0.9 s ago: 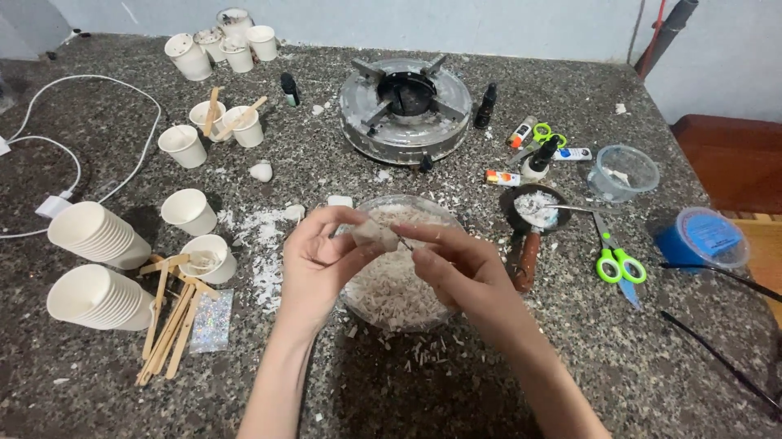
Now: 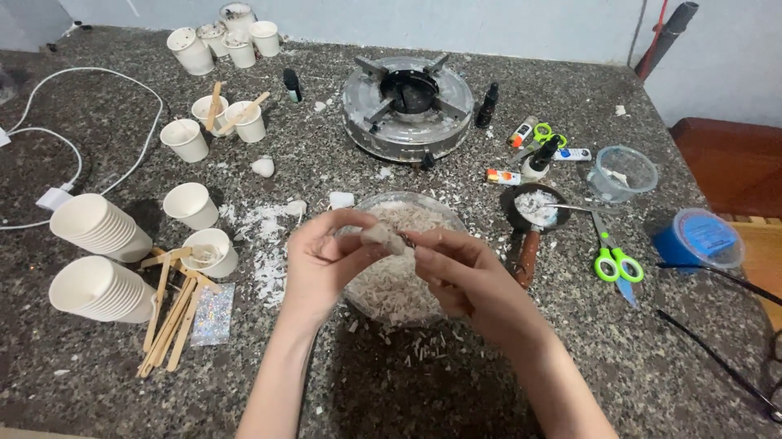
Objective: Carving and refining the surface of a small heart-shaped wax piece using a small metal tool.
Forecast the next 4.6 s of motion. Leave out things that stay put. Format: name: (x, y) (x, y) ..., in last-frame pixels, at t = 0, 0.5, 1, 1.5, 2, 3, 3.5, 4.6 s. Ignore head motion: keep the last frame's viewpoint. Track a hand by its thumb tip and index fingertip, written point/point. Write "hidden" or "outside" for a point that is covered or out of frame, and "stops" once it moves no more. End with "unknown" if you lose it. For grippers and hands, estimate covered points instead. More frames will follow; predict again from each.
white heart-shaped wax piece: (382, 238) (388, 196) (380, 175) (401, 182) (414, 211) (414, 212) (418, 215) (409, 202)
small metal carving blade: (409, 243) (419, 206) (425, 195) (431, 206) (441, 215) (435, 219) (440, 204) (435, 214)
left hand: (391, 247)/(379, 213) (401, 222)/(388, 173) (386, 198)/(376, 168) (400, 203)/(390, 164) (428, 243)/(407, 193) (429, 244)/(407, 193) (427, 245)/(413, 197) (418, 234)/(399, 173)
right hand: (420, 250)/(401, 243) (433, 213)/(414, 197) (446, 210)/(427, 184) (438, 221)/(437, 179) (443, 227)/(437, 188) (440, 230)/(432, 187) (454, 220)/(441, 194) (439, 224)/(435, 190)

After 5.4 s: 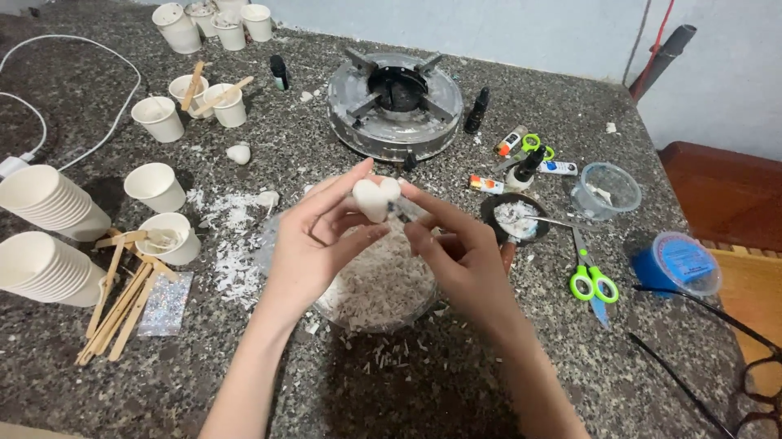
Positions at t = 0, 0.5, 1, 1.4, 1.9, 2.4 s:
small metal carving blade: (402, 215) (392, 232) (399, 223) (395, 233) (395, 234) (409, 222)
left hand: (385, 232)/(366, 161) (375, 226)/(367, 173) (378, 228)/(368, 179) (377, 230)/(368, 178) (375, 234)/(364, 178) (377, 240)/(376, 186)
right hand: (409, 226)/(401, 184) (400, 243)/(399, 182) (407, 236)/(401, 189) (403, 243)/(398, 187) (406, 246)/(399, 189) (413, 236)/(405, 197)

